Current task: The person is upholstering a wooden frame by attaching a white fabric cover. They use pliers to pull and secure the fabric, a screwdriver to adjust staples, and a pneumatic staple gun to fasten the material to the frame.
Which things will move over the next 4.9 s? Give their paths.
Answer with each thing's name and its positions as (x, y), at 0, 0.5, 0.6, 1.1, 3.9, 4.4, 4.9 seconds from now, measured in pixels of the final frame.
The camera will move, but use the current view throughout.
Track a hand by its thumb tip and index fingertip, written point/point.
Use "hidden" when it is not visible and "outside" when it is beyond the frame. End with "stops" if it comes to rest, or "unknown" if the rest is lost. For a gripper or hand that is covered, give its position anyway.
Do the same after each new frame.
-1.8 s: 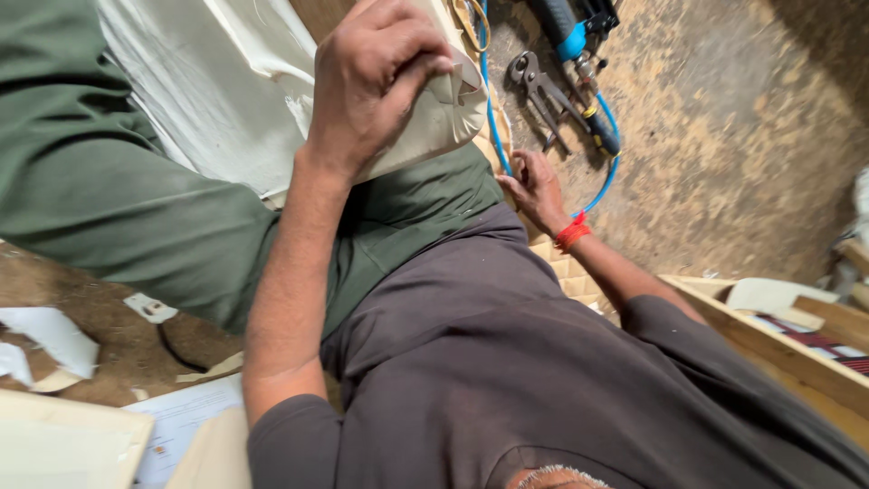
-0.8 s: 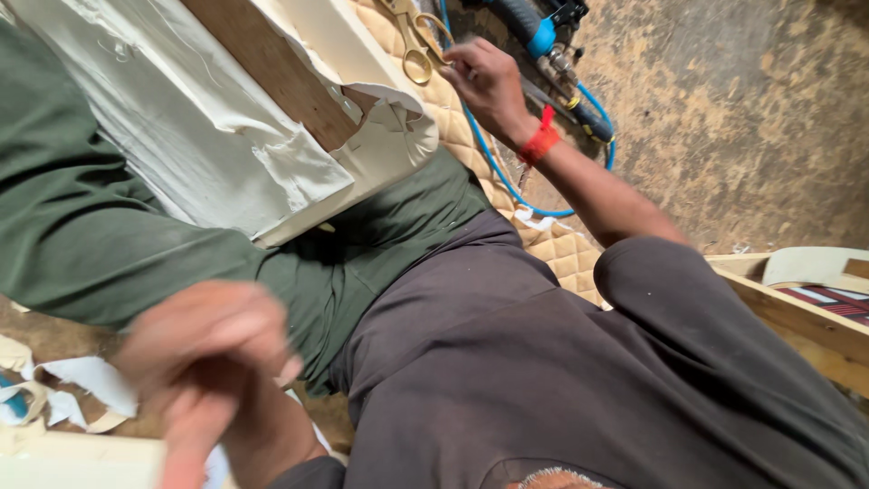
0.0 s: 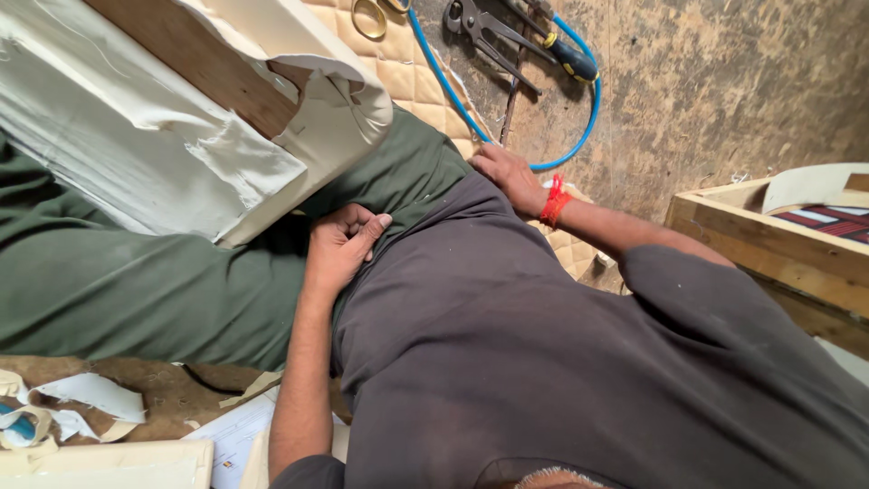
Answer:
wooden frame covered in white fabric: (183, 102) (183, 102) (183, 102) (183, 102) (159, 197) (157, 147) (118, 79)
left hand: (384, 220)/(375, 235) (379, 220)/(370, 234) (377, 219)/(369, 234) (374, 216)/(367, 230) (193, 223)/(174, 211) (225, 207)/(232, 182) (254, 221)/(303, 205)
right hand: (481, 179)/(472, 166) (393, 59)/(392, 40) (397, 46)/(395, 24) (481, 110)/(485, 78) (200, 92)/(201, 24) (284, 193)/(264, 160) (456, 164)/(452, 153)

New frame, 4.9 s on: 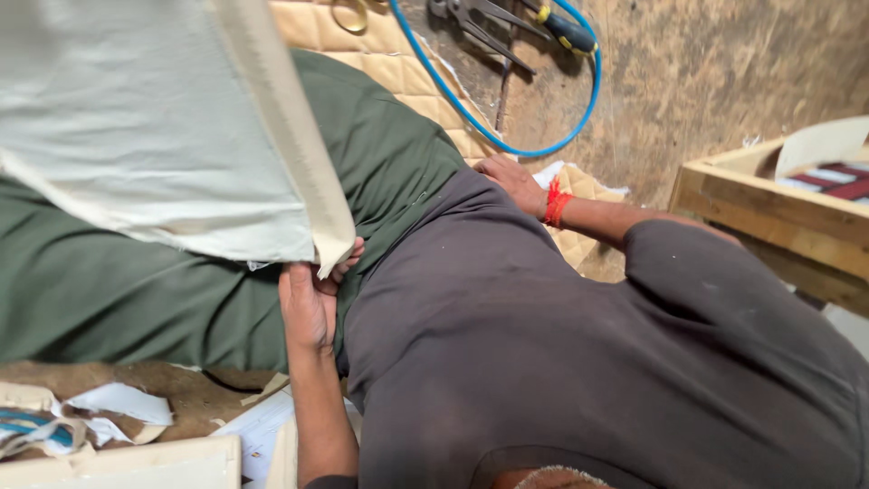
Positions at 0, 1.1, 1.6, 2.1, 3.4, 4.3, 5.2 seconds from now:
wooden frame covered in white fabric: (163, 122) (154, 137) (184, 140) (168, 154) (304, 176) stops
screwdriver with black and yellow handle: (546, 16) (546, 16) hidden hidden (502, 173) (515, 175) (489, 196)
left hand: (291, 253)/(334, 232) (309, 265)/(321, 229) (303, 255)/(330, 227) (302, 249)/(331, 226) (318, 268)/(294, 260) (413, 268)/(388, 244) (401, 252)/(385, 258)
right hand: (477, 181)/(472, 170) (342, 68)/(319, 31) (436, 144)/(412, 103) (566, 58)/(568, 62) (456, 263)/(423, 236) (456, 256)/(414, 231) (450, 269)/(453, 262)

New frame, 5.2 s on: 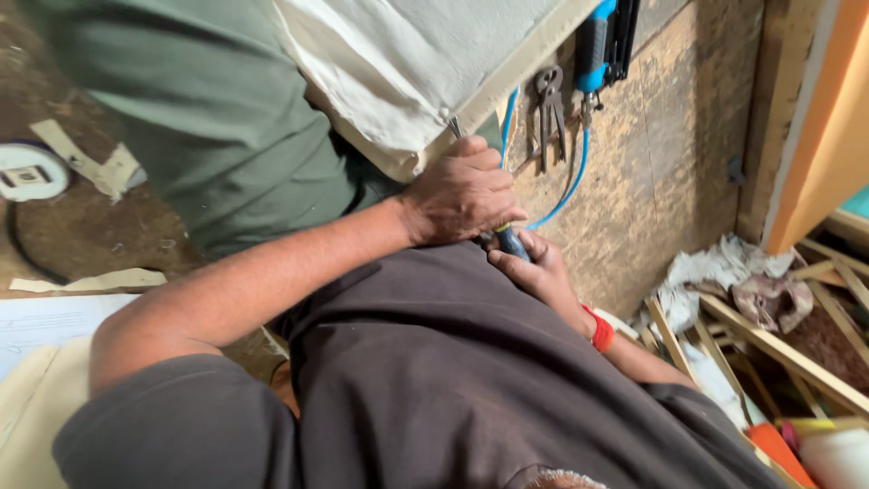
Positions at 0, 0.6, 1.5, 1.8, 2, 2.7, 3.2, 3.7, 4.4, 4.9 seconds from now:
screwdriver with black and yellow handle: (496, 217) (497, 222) (555, 188) (541, 187) (525, 174) (598, 149) (629, 114) (631, 108) (587, 119) (689, 63)
left hand: (522, 222)/(493, 214) (526, 211)/(490, 211) (592, 164)/(551, 175) (590, 162)/(547, 171) (581, 171)/(538, 176) (668, 125)/(609, 137) (682, 77)/(626, 99) (684, 71)/(627, 88) (665, 92)/(609, 108) (775, 21)/(703, 41)
right hand: (494, 261)/(497, 256) (510, 261)/(499, 263) (572, 233)/(576, 189) (546, 230)/(548, 236) (529, 235)/(526, 260) (602, 208)/(614, 157) (648, 176)/(653, 123) (643, 170)/(653, 122) (590, 156)/(560, 154) (677, 126)/(694, 76)

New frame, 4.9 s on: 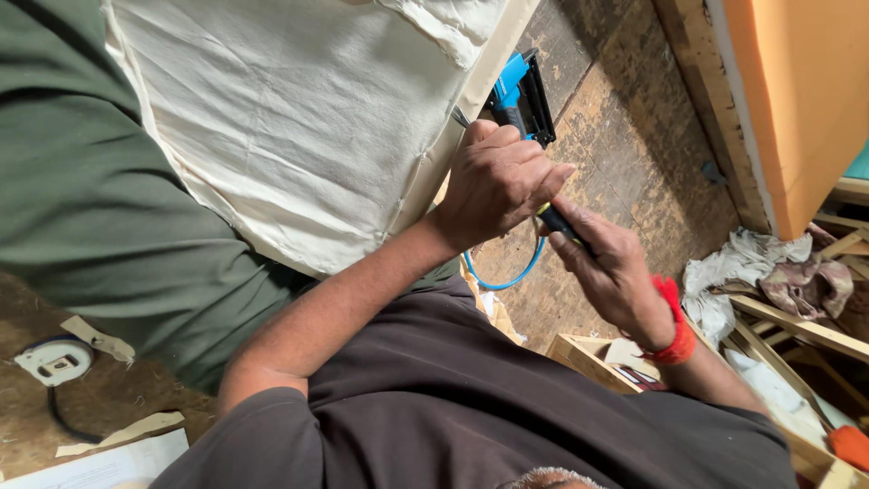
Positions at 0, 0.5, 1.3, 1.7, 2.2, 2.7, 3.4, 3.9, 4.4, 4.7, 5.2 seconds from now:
wooden frame covered in white fabric: (299, 109) (299, 109) (299, 109) (299, 109) (299, 109) (299, 109) (299, 109) (299, 109) (299, 109) (299, 109) (334, 47)
screwdriver with black and yellow handle: (534, 198) (534, 175) (536, 173) (507, 194) (496, 202) (490, 211) (528, 214) (507, 215) (521, 203) (506, 207) (561, 188)
left hand: (569, 168)/(531, 187) (576, 154)/(520, 177) (558, 145)/(525, 166) (546, 154)/(509, 180) (543, 172)/(501, 195) (535, 191)/(493, 205) (564, 193)/(526, 203) (555, 203)/(508, 209) (560, 187)/(516, 197) (546, 193)/(503, 200) (485, 75)/(489, 29)
right hand: (552, 239)/(551, 196) (559, 224)/(555, 177) (562, 216)/(558, 171) (523, 219)/(515, 226) (486, 257)/(495, 255) (484, 264)/(481, 253) (528, 267)/(537, 255) (510, 273)/(500, 242) (521, 266)/(525, 252) (512, 265)/(495, 238) (568, 241)/(575, 190)

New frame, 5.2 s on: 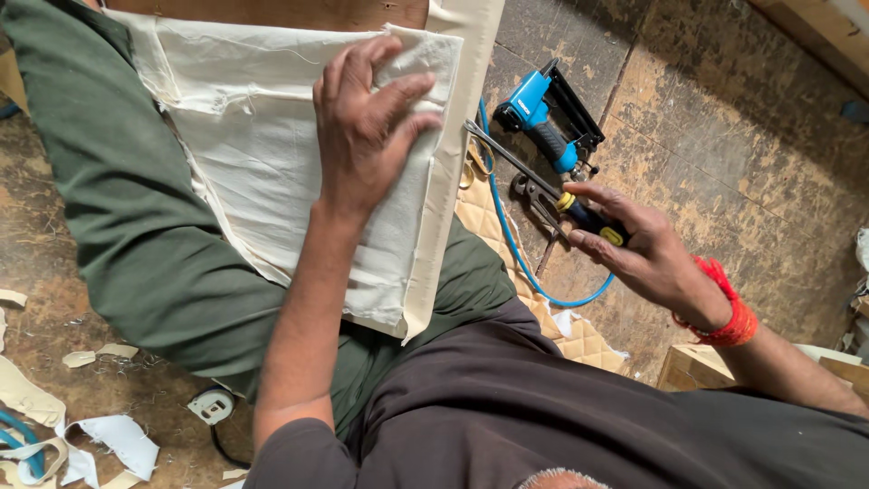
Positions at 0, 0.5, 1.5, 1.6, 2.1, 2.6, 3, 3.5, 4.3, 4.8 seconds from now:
wooden frame covered in white fabric: (306, 143) (299, 140) (250, 122) stops
screwdriver with black and yellow handle: (553, 193) (550, 180) (545, 164) (548, 165) (541, 157) (540, 145) (539, 150) (549, 150) (533, 153) (528, 159)
left hand: (439, 119)/(427, 83) (483, 39)/outside (553, 175)/(543, 151) (555, 176)/(547, 156) (553, 176)/(550, 131) (535, 140)/(550, 128) (532, 150)/(542, 140) (546, 151)/(543, 135) (527, 140)/(521, 148) (517, 151)/(517, 157)
right hand: (574, 242)/(569, 190) (580, 226)/(570, 174) (581, 212)/(565, 153) (566, 218)/(558, 162) (567, 197)/(552, 138) (561, 184)/(550, 138) (556, 171)/(548, 182) (576, 172)/(568, 166) (548, 167)/(564, 196) (552, 179)/(545, 189)

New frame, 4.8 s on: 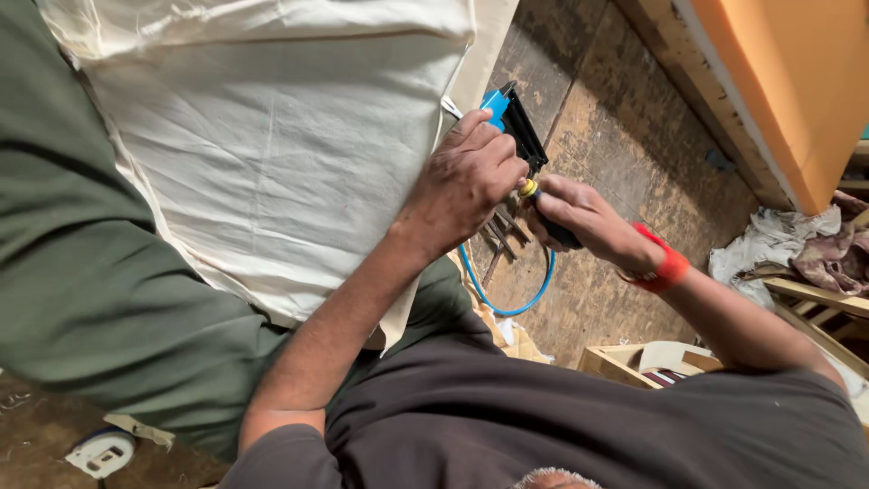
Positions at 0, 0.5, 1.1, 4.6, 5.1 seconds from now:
screwdriver with black and yellow handle: (520, 181) (540, 170) (524, 172) (563, 116) (534, 168)
left hand: (512, 173)/(511, 178) (516, 160)/(539, 156) (513, 167)/(513, 172) unknown
right hand: (542, 201)/(531, 209) (567, 202)/(564, 170) (535, 189)/(538, 209) (582, 144)/(583, 128) (551, 186)/(538, 204)

